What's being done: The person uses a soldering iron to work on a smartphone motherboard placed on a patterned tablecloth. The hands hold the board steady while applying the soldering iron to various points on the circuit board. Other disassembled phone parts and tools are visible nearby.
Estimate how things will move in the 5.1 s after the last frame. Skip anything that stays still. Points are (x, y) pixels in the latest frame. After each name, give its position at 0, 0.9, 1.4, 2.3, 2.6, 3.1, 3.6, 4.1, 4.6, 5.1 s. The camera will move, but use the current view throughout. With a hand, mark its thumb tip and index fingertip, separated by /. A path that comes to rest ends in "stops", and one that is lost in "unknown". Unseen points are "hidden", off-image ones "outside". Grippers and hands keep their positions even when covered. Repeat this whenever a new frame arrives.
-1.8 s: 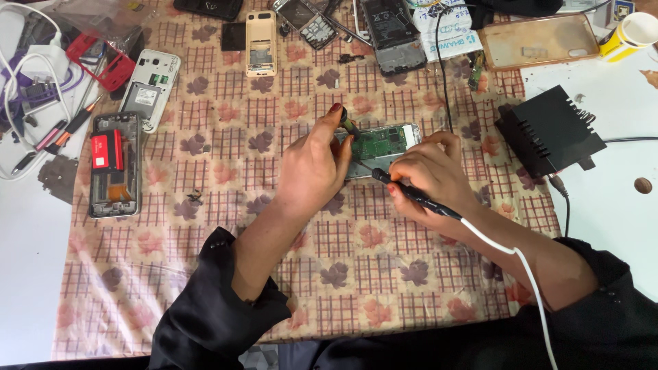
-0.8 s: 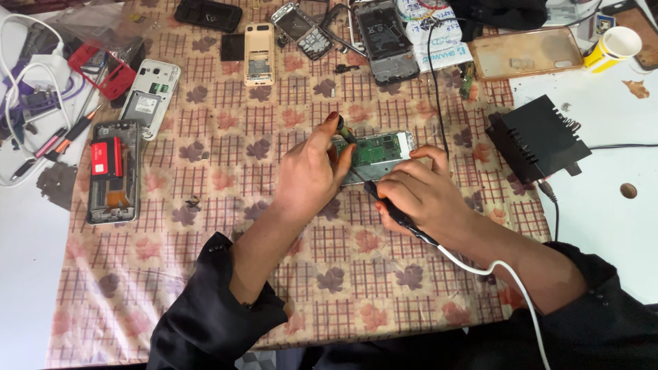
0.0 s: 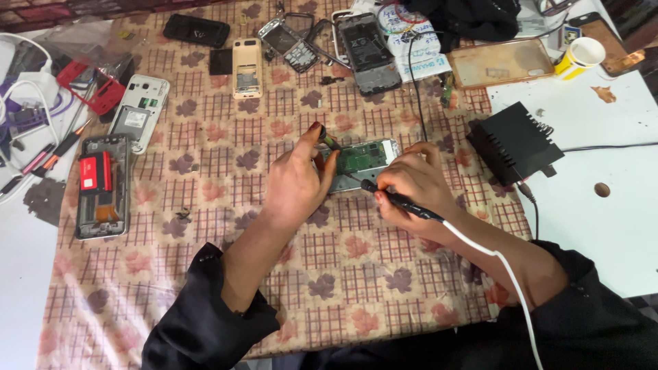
black soldering iron with white cord: (402, 201) (403, 194) (429, 159) (424, 170) (422, 174) (415, 186) (393, 217) (426, 168) (422, 169) (392, 218)
green and black screwdriver: (329, 142) (329, 144) (326, 145) (300, 131) (302, 133) (306, 134) stops
left hand: (335, 153)/(312, 126) (334, 155)/(314, 133) (333, 155)/(312, 131) (307, 150)/(276, 110) (311, 151)/(278, 111) (315, 151)/(285, 114) stops
right hand: (374, 194)/(383, 185) (380, 188)/(385, 181) (400, 155)/(398, 153) (392, 168)/(389, 161) (390, 168)/(390, 164) (386, 177)/(385, 176) (370, 202)/(373, 198) (396, 162)/(391, 162) (394, 165)/(390, 165) (375, 206)/(375, 197)

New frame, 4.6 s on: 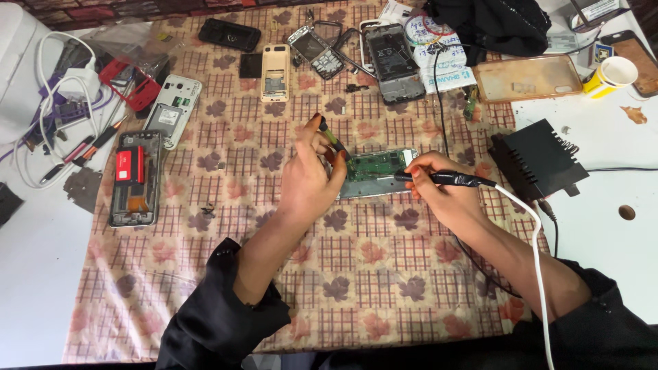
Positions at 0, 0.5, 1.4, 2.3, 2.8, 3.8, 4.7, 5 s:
black soldering iron with white cord: (442, 178) (409, 225) (408, 226) (441, 180) (440, 184) (437, 182) (449, 166) (445, 181)
right hand: (414, 172)/(410, 172) (392, 211)/(393, 203) (389, 211)/(391, 204) (413, 176)/(409, 176) (410, 178)/(407, 176) (407, 178)/(405, 178) (424, 160)/(419, 165) (416, 176)/(413, 174)

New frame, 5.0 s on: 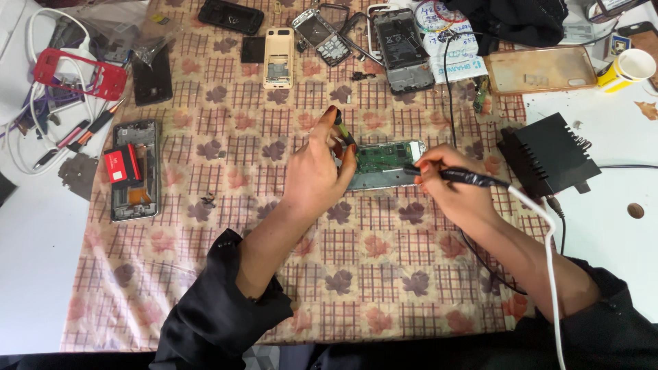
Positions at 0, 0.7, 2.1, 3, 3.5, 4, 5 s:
black soldering iron with white cord: (454, 175) (459, 162) (448, 181) (454, 174) (453, 178) (429, 210) (455, 175)
right hand: (424, 169)/(421, 167) (430, 156)/(426, 159) (418, 172)/(417, 168) (424, 165)/(421, 165) (423, 169)/(421, 168) (407, 195)/(410, 190) (422, 169)/(420, 168)

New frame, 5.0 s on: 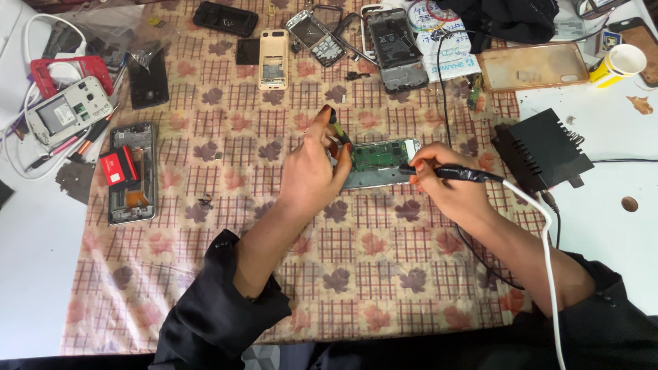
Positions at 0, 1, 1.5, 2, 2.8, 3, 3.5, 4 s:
black soldering iron with white cord: (449, 172) (445, 180) (437, 194) (435, 198) (462, 150) (461, 153) (449, 166) (435, 187)
left hand: (346, 149)/(321, 111) (346, 148)/(322, 109) (346, 149)/(322, 110) (348, 150)/(325, 112) (352, 150)/(339, 115) stops
right hand: (417, 166)/(415, 165) (416, 174)/(415, 169) (408, 182)/(409, 179) (406, 180)/(406, 183) (431, 150)/(427, 142) (428, 153)/(426, 146) (419, 164)/(416, 153) (410, 177)/(409, 165)

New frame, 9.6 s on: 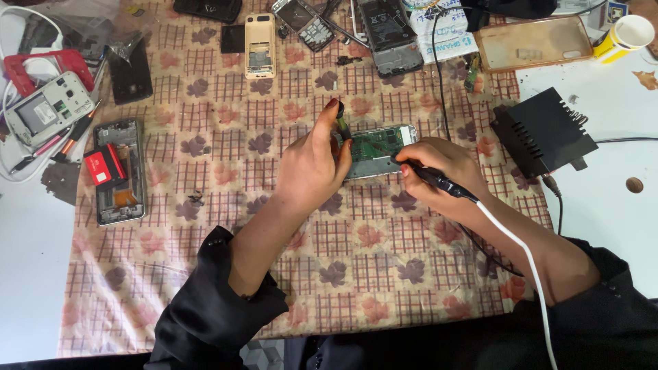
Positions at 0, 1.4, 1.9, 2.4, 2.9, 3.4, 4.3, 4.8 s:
black soldering iron with white cord: (432, 176) (449, 151) (450, 150) (467, 129) (459, 134) (458, 135) (449, 158) (445, 159)
right hand: (400, 169)/(403, 155) (416, 148)/(415, 139) (417, 148)/(413, 139) (433, 126)/(427, 127) (428, 132)/(423, 133) (427, 134)/(422, 135) (418, 153)/(418, 143) (415, 153)/(415, 143)

